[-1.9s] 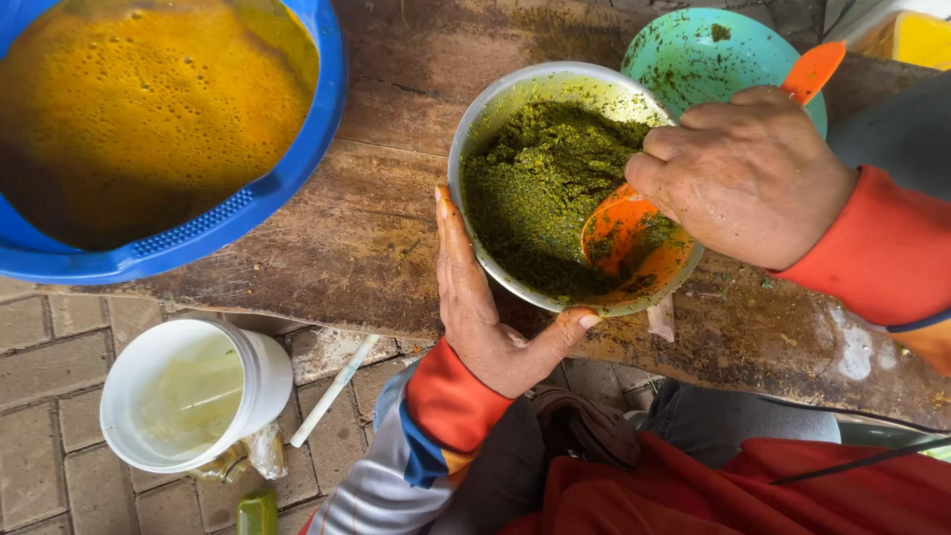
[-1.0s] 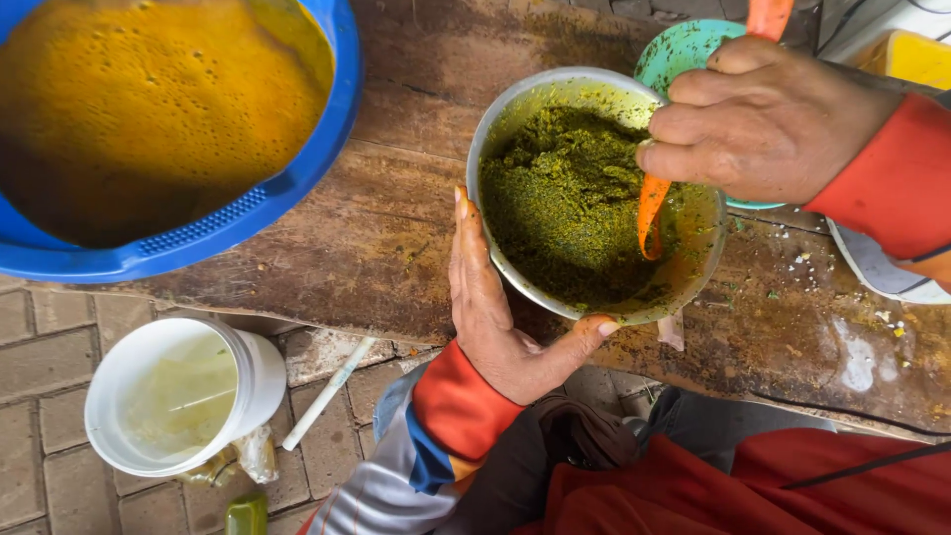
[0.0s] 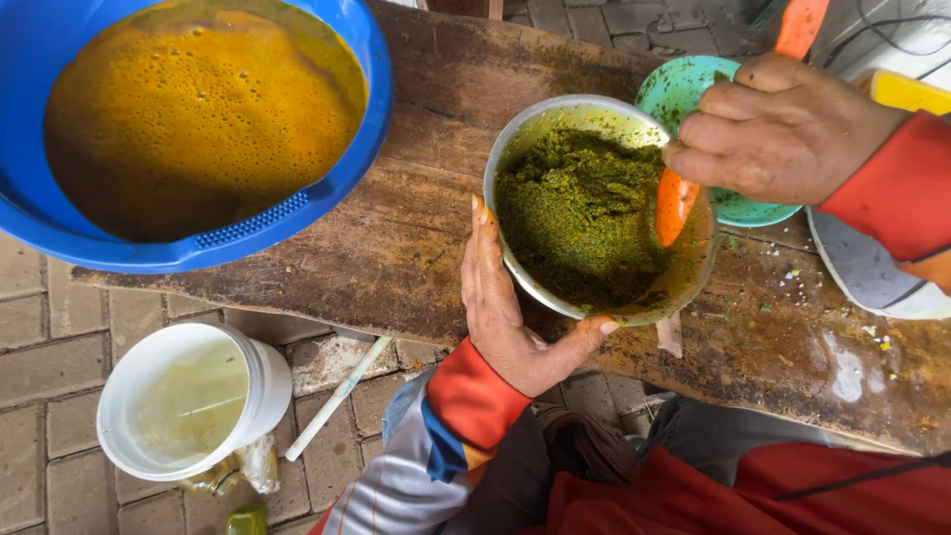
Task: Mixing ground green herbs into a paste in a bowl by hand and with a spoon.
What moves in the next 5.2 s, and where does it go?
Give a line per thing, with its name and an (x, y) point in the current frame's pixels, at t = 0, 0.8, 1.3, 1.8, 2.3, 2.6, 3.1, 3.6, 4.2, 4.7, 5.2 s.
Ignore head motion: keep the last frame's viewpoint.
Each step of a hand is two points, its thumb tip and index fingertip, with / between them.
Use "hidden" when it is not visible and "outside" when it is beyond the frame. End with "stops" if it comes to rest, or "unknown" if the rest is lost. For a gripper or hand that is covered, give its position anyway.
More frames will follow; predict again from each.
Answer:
metal bowl of green herb paste: (600, 210) (602, 211) (606, 222) stops
orange plastic spoon: (682, 189) (639, 173) (745, 136) (741, 178) (735, 197) (728, 203) (669, 219) (711, 193) (732, 196) (723, 163) (682, 125)
left hand: (604, 321)/(483, 217) (608, 319)/(483, 220) (613, 335)/(486, 227) (610, 338)/(486, 231) (610, 340)/(488, 232) (609, 340)/(486, 229) (611, 337)/(488, 227) stops
right hand: (702, 149)/(682, 140) (650, 139)/(637, 140) (774, 104)/(793, 98) (781, 210)/(760, 166) (783, 228)/(757, 159) (782, 240)/(758, 170) (727, 247)/(698, 193) (749, 226)/(734, 173) (777, 210)/(781, 167) (752, 182)/(756, 170) (706, 128)/(733, 126)

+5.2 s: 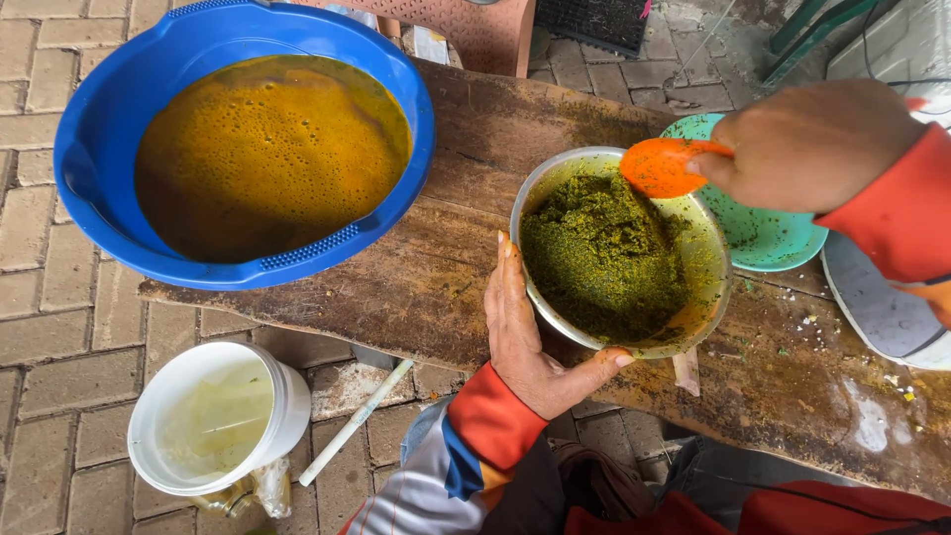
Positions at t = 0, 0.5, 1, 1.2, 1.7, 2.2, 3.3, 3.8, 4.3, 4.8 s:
metal bowl of green herb paste: (620, 253) (620, 250) (611, 247) (610, 246) (618, 253) (614, 250) (601, 240) (611, 249) (604, 242) (592, 238)
orange plastic spoon: (687, 163) (636, 182) (626, 206) (617, 209) (635, 209) (666, 255) (648, 250) (746, 206) (652, 269) (625, 267)
right hand: (708, 167)/(734, 165) (650, 185)/(678, 177) (640, 217)/(667, 223) (636, 224)/(666, 233) (655, 225)/(686, 232) (682, 275)/(715, 281) (657, 273)/(693, 276) (785, 184)/(750, 239) (667, 303)/(697, 295) (634, 300)/(672, 306)

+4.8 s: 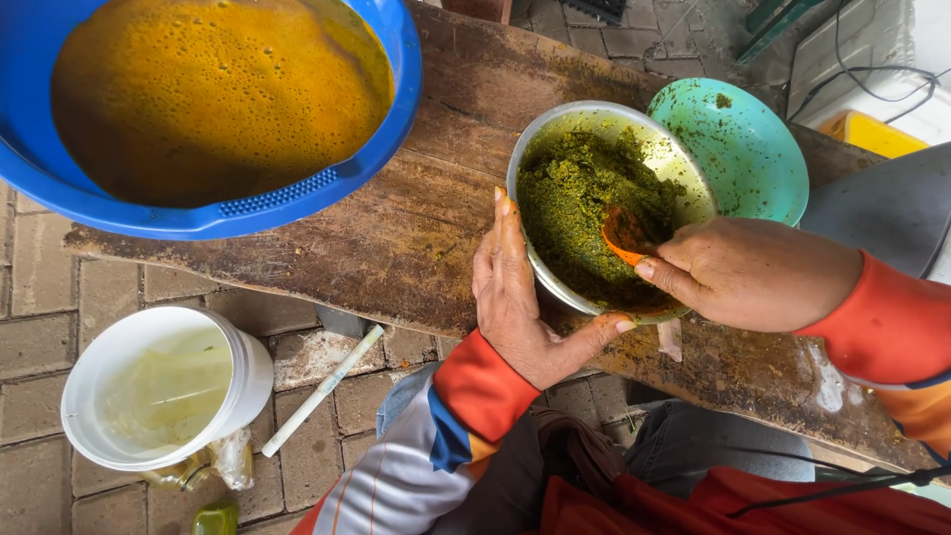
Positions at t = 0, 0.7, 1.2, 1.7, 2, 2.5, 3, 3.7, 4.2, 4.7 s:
metal bowl of green herb paste: (614, 213) (637, 228) (625, 211) (634, 222) (634, 223) (639, 221) (641, 223) (636, 224) (645, 215) (644, 216)
orange plastic spoon: (633, 247) (665, 179) (601, 196) (630, 233) (631, 233) (639, 250) (696, 181) (659, 170) (829, 288) (796, 314)
left hand: (626, 323)/(506, 208) (631, 340)/(510, 217) (631, 326)/(511, 206) (633, 341)/(516, 213) (629, 338)/(515, 220) (627, 338)/(514, 217) (624, 336)/(513, 216) (623, 337)/(512, 214) (629, 329)/(515, 209) (627, 326)/(508, 202)
right hand: (641, 282)/(677, 289) (682, 217)/(691, 212) (607, 222)/(634, 235) (647, 269)/(654, 269) (651, 269)/(661, 265) (659, 294)/(657, 278) (724, 210)/(699, 219) (674, 197)/(689, 220) (837, 326)/(846, 280) (771, 322)/(798, 253)

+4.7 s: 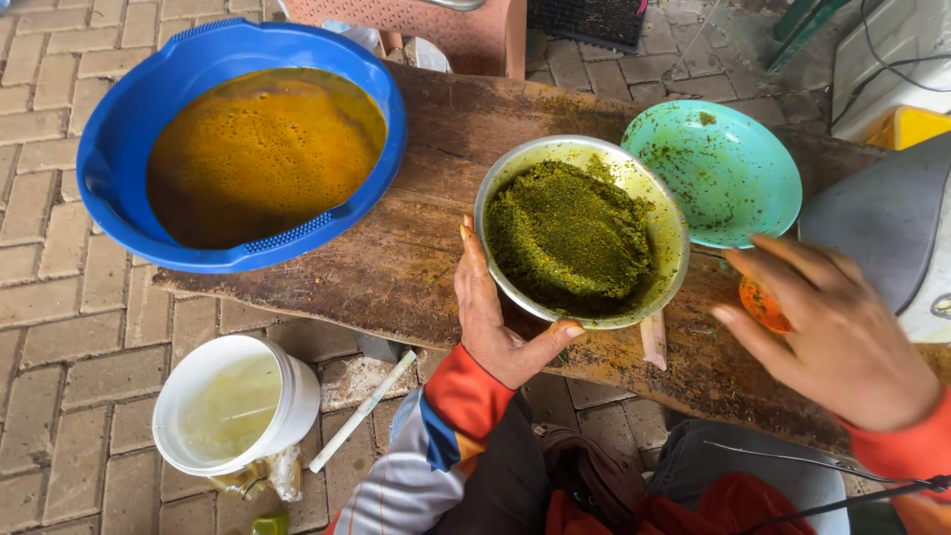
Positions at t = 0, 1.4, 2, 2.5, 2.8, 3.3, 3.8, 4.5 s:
metal bowl of green herb paste: (581, 232) (558, 230) (554, 227) (549, 227) stops
clump of green herb paste: hidden (631, 186) (637, 186) (614, 180) (611, 188) (612, 188) (618, 181) (654, 174)
right hand: (721, 318)/(737, 252) (627, 187)/(603, 167) (625, 191)/(611, 180) (579, 176)/(596, 193) (572, 185)/(606, 192) (574, 183)/(609, 190) (643, 134)/(600, 146) (648, 162)/(628, 127)

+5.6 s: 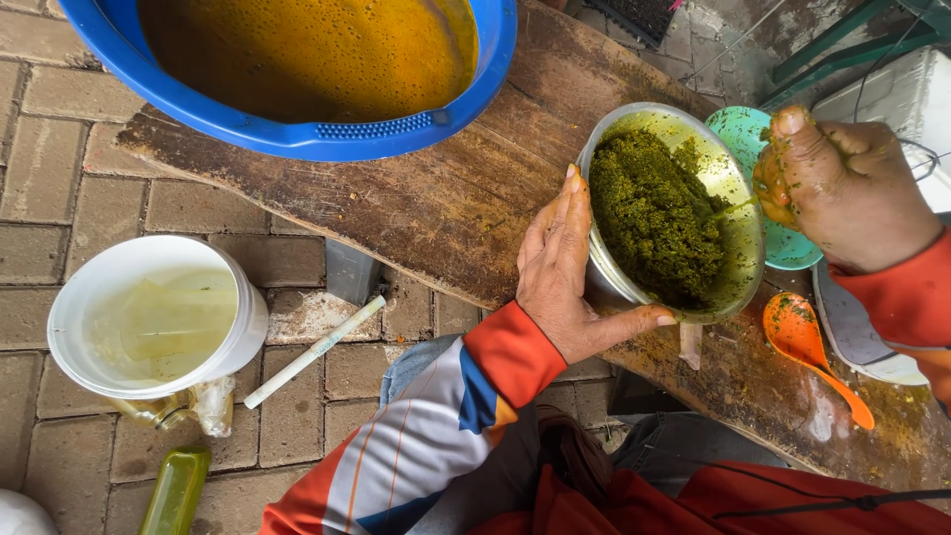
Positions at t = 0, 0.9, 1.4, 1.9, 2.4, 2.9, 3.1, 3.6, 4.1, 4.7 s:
metal bowl of green herb paste: (670, 213) (691, 224) (684, 222) (678, 217) (671, 216) (673, 216) (674, 214) stops
clump of green herb paste: (788, 171) (777, 243) (786, 236) (786, 236) (786, 236) (786, 236) (786, 236) (786, 236) hidden hidden
clump of green herb paste: hidden hidden hidden hidden hidden (711, 206) (709, 205) (682, 197) (730, 200) (742, 198)
right hand: (782, 124)/(776, 192) (770, 212)/(764, 195) (663, 291)/(695, 165) (661, 272)/(667, 178) (647, 260)/(647, 185) (690, 199)/(685, 181) (678, 199)/(681, 188) (649, 219)/(660, 164) (724, 174)/(706, 149) (725, 166)/(712, 162)

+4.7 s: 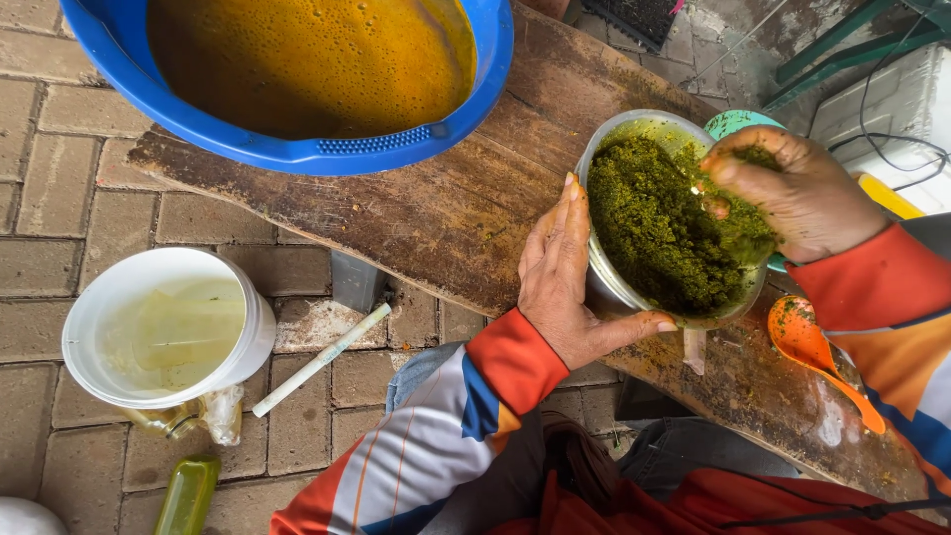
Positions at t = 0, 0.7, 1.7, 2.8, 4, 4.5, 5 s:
clump of green herb paste: (743, 205) (745, 201) (748, 177) (749, 189) (764, 188) (753, 185) (752, 205)
right hand: (725, 173)/(713, 169) (723, 155)/(711, 175) (727, 138)/(723, 179) (771, 144)/(738, 149) (737, 173)/(729, 168) (719, 172)/(700, 160) (738, 139)/(725, 182)

